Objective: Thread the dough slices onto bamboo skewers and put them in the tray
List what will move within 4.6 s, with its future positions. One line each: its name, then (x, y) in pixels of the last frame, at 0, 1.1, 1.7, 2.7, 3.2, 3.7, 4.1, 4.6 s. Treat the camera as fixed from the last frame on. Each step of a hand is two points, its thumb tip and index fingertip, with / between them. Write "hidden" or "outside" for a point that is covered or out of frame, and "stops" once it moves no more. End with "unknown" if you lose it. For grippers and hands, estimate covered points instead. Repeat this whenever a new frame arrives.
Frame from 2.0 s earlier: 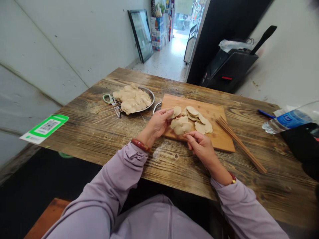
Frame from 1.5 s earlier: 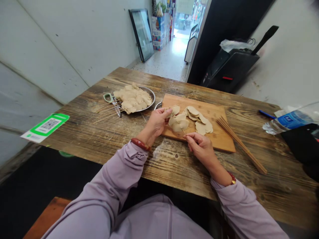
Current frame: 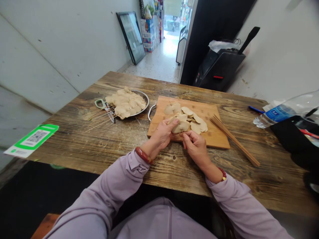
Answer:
bamboo skewer with dough slices: (178, 122) (175, 126) (176, 127) (220, 105) (217, 105) stops
left hand: (184, 119)/(181, 123) (172, 112)/(172, 114) (174, 113)/(173, 117) (175, 113)/(173, 115) (183, 108)/(185, 107) (183, 107)/(185, 105) (182, 107)/(183, 104) (183, 107)/(182, 107)
right hand: (182, 134)/(181, 139) (180, 138)/(179, 144) (181, 138)/(179, 142) (218, 116)/(214, 120) (216, 116)/(211, 120) (214, 116)/(209, 120) (213, 117)/(208, 121) (211, 116)/(207, 121)

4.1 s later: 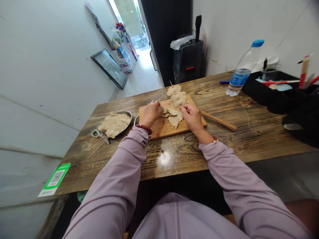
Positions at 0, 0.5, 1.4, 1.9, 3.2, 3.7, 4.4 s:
bamboo skewer with dough slices: (177, 97) (177, 97) (177, 97) (176, 98) (155, 131) stops
round dough slice: hidden hidden (163, 109) hidden (138, 119) (137, 120) (141, 120)
right hand: (180, 107)/(180, 112) (180, 107)/(179, 112) (180, 107)/(179, 112) (178, 108)/(178, 112) (162, 138)/(165, 142) stops

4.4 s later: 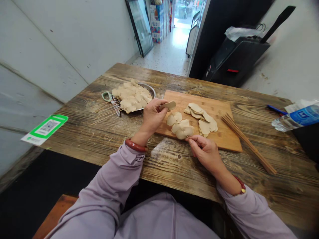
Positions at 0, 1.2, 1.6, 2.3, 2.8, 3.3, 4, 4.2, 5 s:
left hand: (167, 109)/(170, 106) (166, 107)/(163, 106) (167, 108)/(163, 106) (169, 107)/(165, 106) (169, 106)/(165, 106) (172, 106)/(165, 106) (173, 104)/(170, 107) (174, 109)/(168, 108) (169, 100)/(171, 105)

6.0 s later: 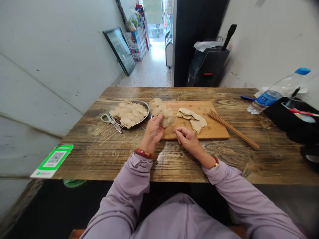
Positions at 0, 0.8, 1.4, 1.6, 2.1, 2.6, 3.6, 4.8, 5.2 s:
bamboo skewer with dough slices: (164, 116) (167, 116) (170, 116) (168, 119) (165, 124) (166, 124) (169, 122) (166, 122) (166, 122)
left hand: (166, 112)/(164, 113) (171, 115)/(170, 116) (170, 113)/(171, 115) (156, 108)/(160, 110) (156, 111)/(154, 109) (160, 111)/(158, 111) (169, 115)/(166, 114) (164, 113)/(160, 111) (162, 112)/(158, 110)
right hand: (175, 131)/(174, 135) (176, 131)/(176, 136) (177, 129)/(177, 135) (177, 132)/(178, 137) (176, 136)/(177, 141) stops

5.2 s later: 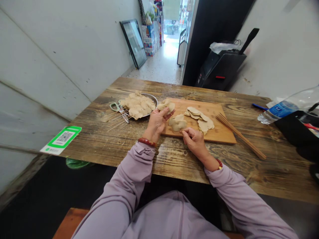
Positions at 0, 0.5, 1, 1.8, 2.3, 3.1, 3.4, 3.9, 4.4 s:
bamboo skewer with dough slices: (173, 118) (173, 118) (174, 118) (183, 114) (181, 113) (176, 111) (176, 111) (178, 110) (175, 112)
left hand: (171, 107)/(168, 105) (170, 107)/(166, 104) (163, 102)/(162, 103) (187, 116)/(185, 115) (188, 117)/(184, 116) (182, 113)/(178, 112) (182, 112)/(177, 111) (181, 112)/(178, 111) (170, 105)/(171, 106)
right hand: (182, 131)/(182, 137) (182, 132)/(182, 138) (182, 131)/(183, 137) (187, 125)/(184, 130) (185, 127)/(184, 132) stops

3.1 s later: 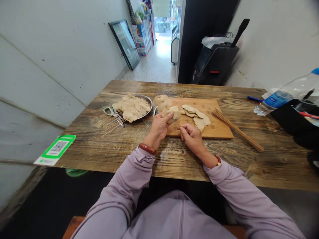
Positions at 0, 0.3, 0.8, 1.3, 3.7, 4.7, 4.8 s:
bamboo skewer with dough slices: (169, 112) (169, 111) (171, 110) (169, 112) (130, 101) (134, 109) (134, 109)
left hand: (176, 113)/(172, 111) (176, 112)/(171, 111) (175, 111)/(172, 111) (163, 106)/(165, 106) (114, 112)/(116, 113) (170, 116)/(168, 113) (183, 118)/(181, 115)
right hand: (179, 127)/(179, 132) (179, 127)/(178, 132) (180, 126)/(180, 131) (181, 128)/(179, 132) (181, 127)/(176, 124) (188, 116)/(184, 113) (199, 113)/(194, 108)

